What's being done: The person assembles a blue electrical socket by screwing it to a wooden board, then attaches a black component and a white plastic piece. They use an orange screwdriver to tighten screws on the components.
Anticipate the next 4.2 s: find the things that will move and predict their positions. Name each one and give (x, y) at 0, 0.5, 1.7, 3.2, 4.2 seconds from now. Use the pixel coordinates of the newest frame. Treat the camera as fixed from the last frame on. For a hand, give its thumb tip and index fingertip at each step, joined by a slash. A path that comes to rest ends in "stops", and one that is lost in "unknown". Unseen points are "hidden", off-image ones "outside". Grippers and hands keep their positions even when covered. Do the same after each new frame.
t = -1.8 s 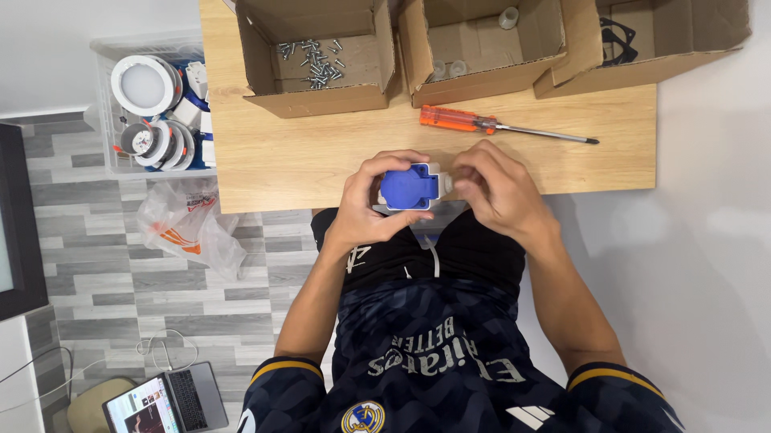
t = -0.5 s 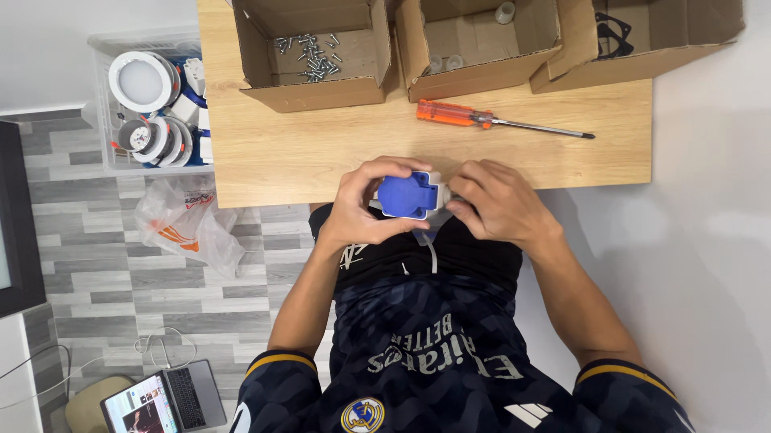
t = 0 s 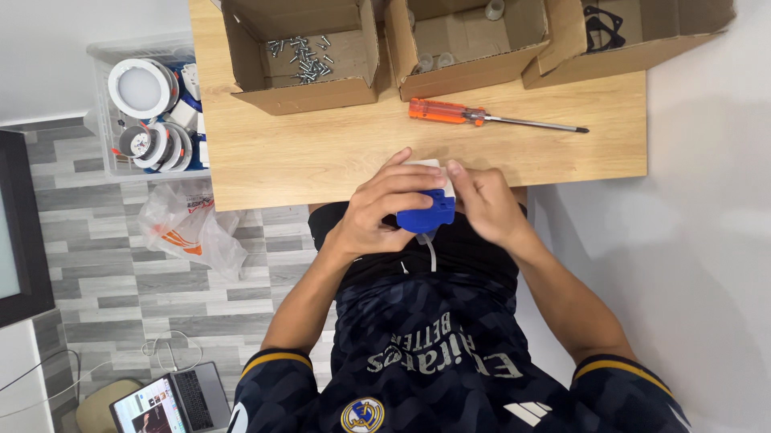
blue and white electrical socket: (425, 204) (412, 200) (391, 169) stops
orange-handled screwdriver: (484, 117) (484, 117) (482, 123) (382, 28) (512, 138)
small silver screw: hidden hidden hidden (282, 31) (341, 123)
left hand: (442, 221)/(433, 203) (435, 221)/(418, 184) (415, 187)/(391, 141) (414, 189)/(395, 135) (355, 119)/(355, 105)
right hand: (455, 169)/(460, 210) (449, 197)/(448, 176) (453, 129)/(451, 108) (416, 42)/(436, 15) (574, 168)/(657, 149)

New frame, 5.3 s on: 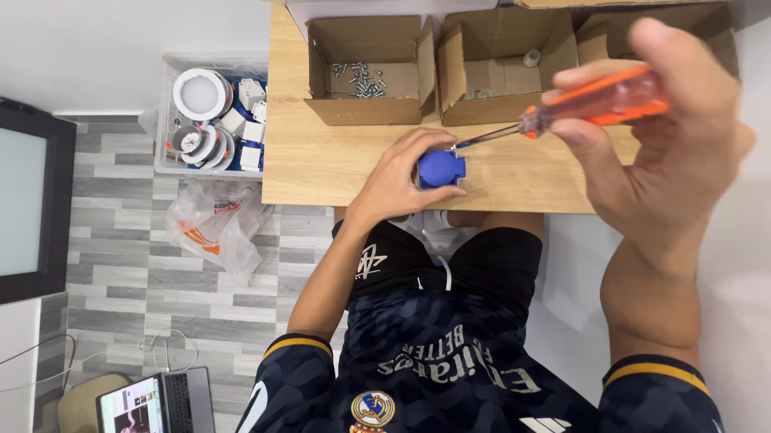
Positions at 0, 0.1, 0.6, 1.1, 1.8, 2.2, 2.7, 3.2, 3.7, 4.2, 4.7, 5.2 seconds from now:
orange-handled screwdriver: (535, 121) (524, 118) (496, 116) (494, 106) (490, 118) (488, 116) (493, 119) (491, 113) (493, 114) (489, 114) stops
left hand: (466, 194)/(455, 142) (469, 200)/(459, 146) (473, 202)/(461, 159) stops
right hand: (563, 110)/(648, 34) (544, 101)/(611, 26) (528, 97)/(543, 10) (480, 74)/(538, 47) (522, 113)/(497, 19) (468, 112)/(503, 26) (451, 111)/(503, 44) (472, 114)/(510, 21) (450, 116)/(510, 34) (478, 117)/(513, 21) (452, 115)/(504, 41) (474, 124)/(518, 27)

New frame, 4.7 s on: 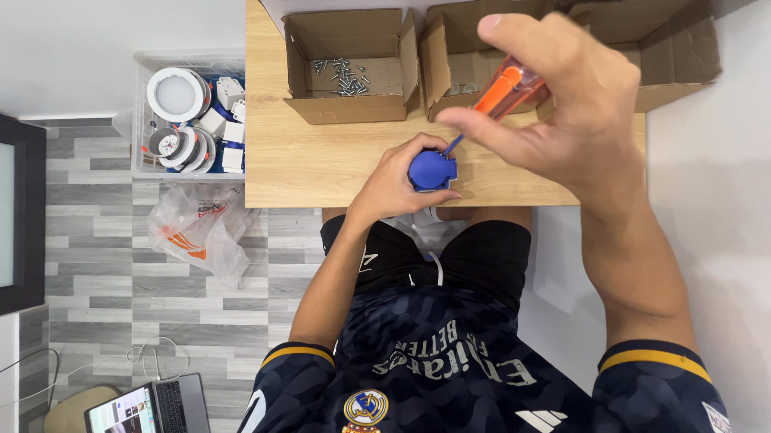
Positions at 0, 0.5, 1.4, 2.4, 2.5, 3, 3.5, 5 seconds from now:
right hand: (441, 109)/(493, 30) (464, 118)/(507, 16) (463, 119)/(502, 21) (446, 115)/(486, 24) (438, 105)/(483, 23) (440, 99)/(478, 38) (452, 115)/(484, 13) (434, 120)/(483, 43)

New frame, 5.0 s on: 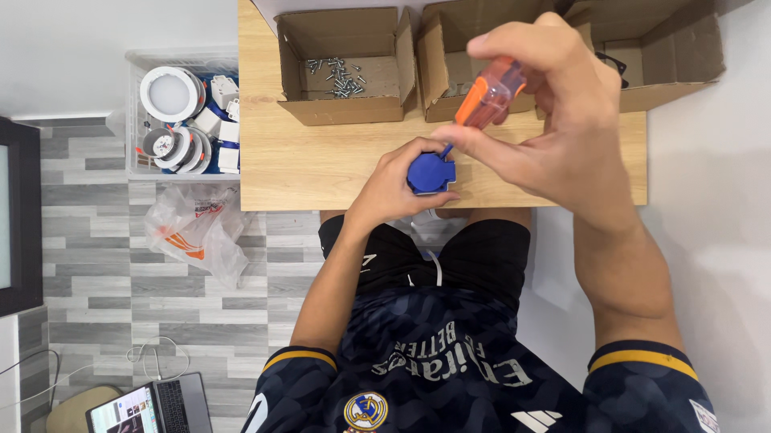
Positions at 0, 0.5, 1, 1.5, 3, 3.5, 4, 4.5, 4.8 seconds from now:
blue and white electrical socket: (430, 173) (432, 174) (431, 164) (427, 157) (422, 163) stops
orange-handled screwdriver: (467, 118) (485, 100) (458, 13) (414, 41) (537, 223) (532, 221) (524, 218) (552, 212) (545, 181)
small silver screw: hidden hidden hidden (343, 39) (395, 204) (396, 210) (401, 214) (445, 227) (441, 200)
left hand: (456, 200)/(444, 156) (456, 197)/(442, 151) (459, 186)/(440, 139) (456, 180)/(434, 127) (401, 206)/(397, 198) (404, 212)/(398, 205) (407, 215)/(402, 212) (449, 232)/(447, 225) (437, 211)/(420, 181)
right hand: (427, 127)/(476, 49) (454, 96)/(538, 12) (494, 22)/outside (435, 55)/(466, 23) (584, 241)/(636, 221) (577, 236)/(635, 217) (568, 235)/(631, 187) (603, 213)/(713, 164) (578, 183)/(674, 136)

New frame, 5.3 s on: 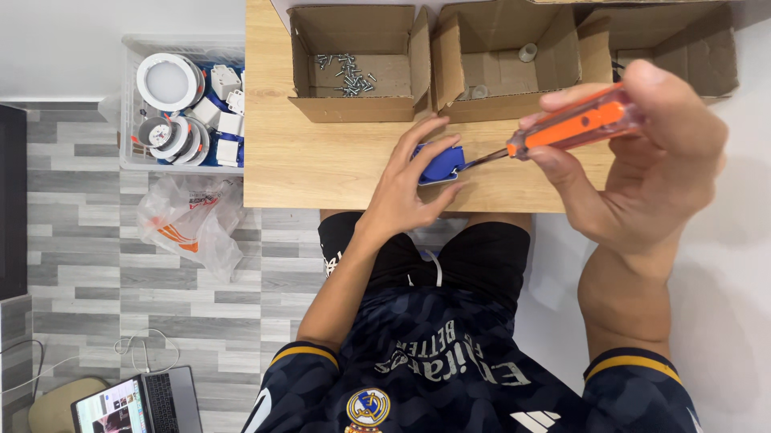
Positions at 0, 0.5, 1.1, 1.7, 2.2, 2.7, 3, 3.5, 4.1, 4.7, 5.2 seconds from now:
orange-handled screwdriver: (524, 144) (508, 136) (515, 150) (512, 152) (514, 151) (515, 158) (510, 153) (503, 149) (507, 151) (502, 158) (504, 152)
right hand: (540, 147)/(638, 81) (515, 137)/(601, 53) (476, 137)/(578, 86) (502, 163)/(577, 77) (465, 147)/(587, 70) (536, 165)/(578, 89) (485, 147)/(574, 74) (515, 149)/(560, 68) (464, 144)/(567, 80) (525, 171)/(542, 94) (454, 154)/(538, 78)

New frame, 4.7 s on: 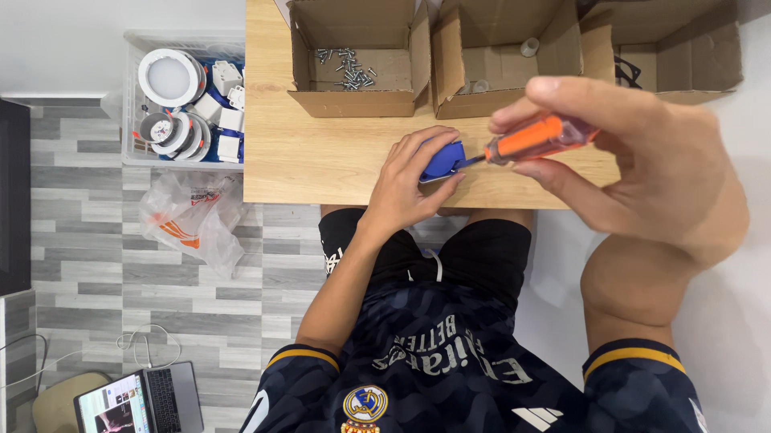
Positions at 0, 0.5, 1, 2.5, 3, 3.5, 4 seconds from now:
orange-handled screwdriver: (500, 149) (502, 143) (497, 148) (490, 140) (496, 141) (492, 132) (483, 146)
right hand: (523, 162)/(540, 83) (452, 146)/(537, 67) (523, 153)/(518, 81) (442, 145)/(498, 72) (482, 155)/(520, 72) (483, 142)/(512, 65) (466, 179)/(516, 76)

